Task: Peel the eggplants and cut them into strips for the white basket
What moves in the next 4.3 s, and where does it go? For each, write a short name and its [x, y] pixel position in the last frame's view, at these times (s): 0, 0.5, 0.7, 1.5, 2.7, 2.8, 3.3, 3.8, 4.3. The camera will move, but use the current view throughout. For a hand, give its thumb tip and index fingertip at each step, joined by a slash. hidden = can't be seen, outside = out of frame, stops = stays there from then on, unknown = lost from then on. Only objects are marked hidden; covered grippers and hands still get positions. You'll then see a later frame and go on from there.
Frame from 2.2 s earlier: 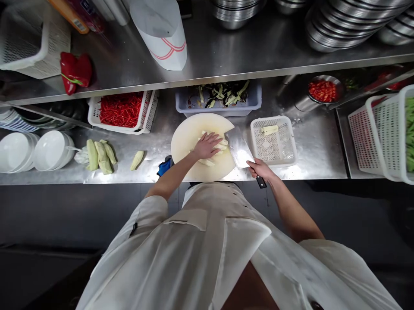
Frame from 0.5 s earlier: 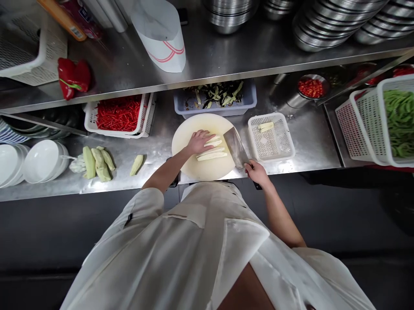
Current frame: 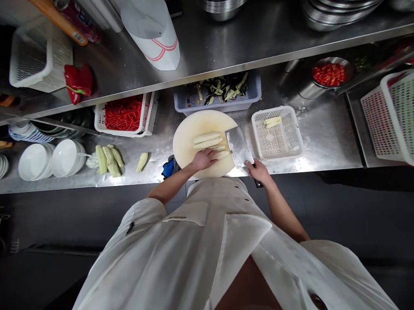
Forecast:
steel cleaver with black handle: [241, 151] [240, 153] [237, 149] [235, 148] [230, 149] [229, 145] [229, 148] [226, 149] [224, 149]
left hand: [216, 159]/[217, 152] [220, 148]/[216, 136] [223, 146]/[218, 133] stops
right hand: [246, 162]/[250, 166] [244, 166]/[248, 170] [241, 162]/[247, 166] [237, 160]/[242, 164] [232, 161]/[238, 165] [232, 160]/[238, 164] [233, 164]/[237, 171] [229, 164]/[233, 170] [229, 164]/[232, 172]

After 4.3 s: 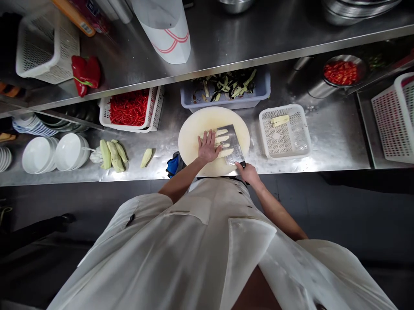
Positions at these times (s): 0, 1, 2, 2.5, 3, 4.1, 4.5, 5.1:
steel cleaver with black handle: [231, 146] [224, 146] [219, 155] [213, 159] [206, 168] [252, 146] [229, 145] [231, 144]
left hand: [221, 146]/[215, 132] [218, 147]/[210, 134] [218, 147]/[209, 133] [218, 147]/[208, 133] [214, 154]/[202, 138] [224, 136]/[221, 121] [225, 154]/[219, 134] [217, 150]/[213, 133]
right hand: [235, 162]/[239, 171] [233, 166]/[234, 176] [220, 170]/[222, 177] [217, 172]/[216, 181] [214, 177]/[215, 185] [261, 173]/[262, 173] [238, 166]/[239, 155] [234, 165]/[236, 154]

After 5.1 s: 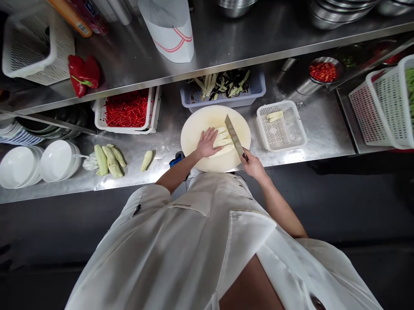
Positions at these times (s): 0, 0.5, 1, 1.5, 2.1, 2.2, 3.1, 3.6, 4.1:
steel cleaver with black handle: [235, 139] [225, 146] [233, 145] [235, 143] [219, 150] [219, 149] [219, 149] [217, 141] [246, 158]
left hand: [221, 146]/[215, 130] [214, 142]/[211, 130] [225, 150]/[217, 134] [205, 133]/[199, 125] [215, 146]/[211, 135] [215, 146]/[212, 135] [207, 146]/[206, 135] [212, 147]/[212, 137] [233, 144]/[224, 130]
right hand: [240, 158]/[240, 148] [231, 168]/[233, 156] [239, 166]/[240, 156] [240, 166]/[241, 156] [226, 172]/[227, 160] [225, 171]/[227, 160] [225, 169]/[226, 158] [224, 162]/[224, 156] [249, 174]/[251, 177]

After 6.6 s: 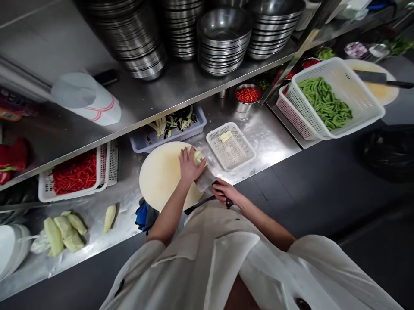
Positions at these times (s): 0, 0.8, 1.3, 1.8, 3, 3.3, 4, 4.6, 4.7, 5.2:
steel cleaver with black handle: [206, 179] [280, 143] [259, 145] [256, 150] [270, 139] [264, 143] [260, 144] [229, 149] [213, 160] [193, 171]
bunch of peeled eggplant strips: [196, 158] [231, 145] [234, 142] [233, 144] [233, 142] stops
handful of short thick eggplant pieces: hidden hidden hidden hidden [240, 151] [241, 151] [245, 150] [182, 178] [171, 183] [165, 185]
left hand: [205, 159]/[193, 147] [227, 140]/[220, 134] [224, 137]/[220, 137] [236, 146]/[230, 144] unknown
right hand: [213, 185]/[218, 186] [293, 160]/[296, 163] [263, 156]/[262, 156] [261, 161]/[263, 162] [275, 156]/[278, 158] [270, 157]/[273, 159] [268, 160]/[270, 162] [242, 168]/[242, 168] [228, 179]/[228, 177] [204, 185]/[204, 182]

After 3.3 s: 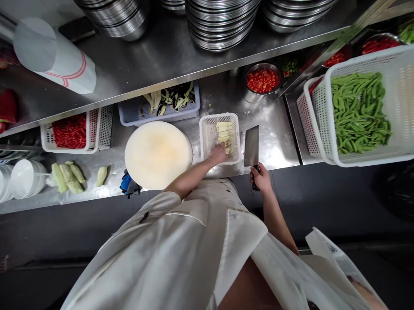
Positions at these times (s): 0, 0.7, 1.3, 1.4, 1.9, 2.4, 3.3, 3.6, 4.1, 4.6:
steel cleaver with black handle: [252, 149] [248, 149] [207, 148] [188, 155] [170, 159] [168, 172] [171, 161] [170, 160] [166, 159] [167, 158]
handful of short thick eggplant pieces: [226, 150] [228, 151] [156, 163] [145, 165] [143, 165] [143, 163] [146, 162] [148, 164] [149, 163] [145, 166]
right hand: [250, 167]/[253, 169] [248, 168]/[251, 171] [212, 172]/[214, 171] [196, 178]/[198, 175] [176, 174]/[179, 172] [173, 187]/[178, 182] [176, 178]/[180, 176] [176, 174]/[181, 169] [173, 171]/[177, 168] [174, 172]/[177, 171]

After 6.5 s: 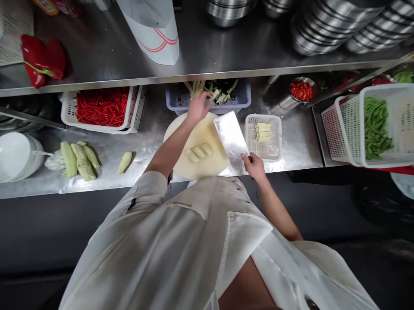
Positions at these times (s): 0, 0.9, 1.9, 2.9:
steel cleaver with black handle: [232, 138] [222, 154] [231, 173] [232, 167]
left hand: [212, 108]/[211, 103] [198, 150]/[201, 149] [200, 153]/[201, 147] [200, 159]/[207, 148]
right hand: [241, 156]/[246, 164] [233, 171]/[231, 167] [246, 187]/[248, 192] [239, 179]/[243, 183]

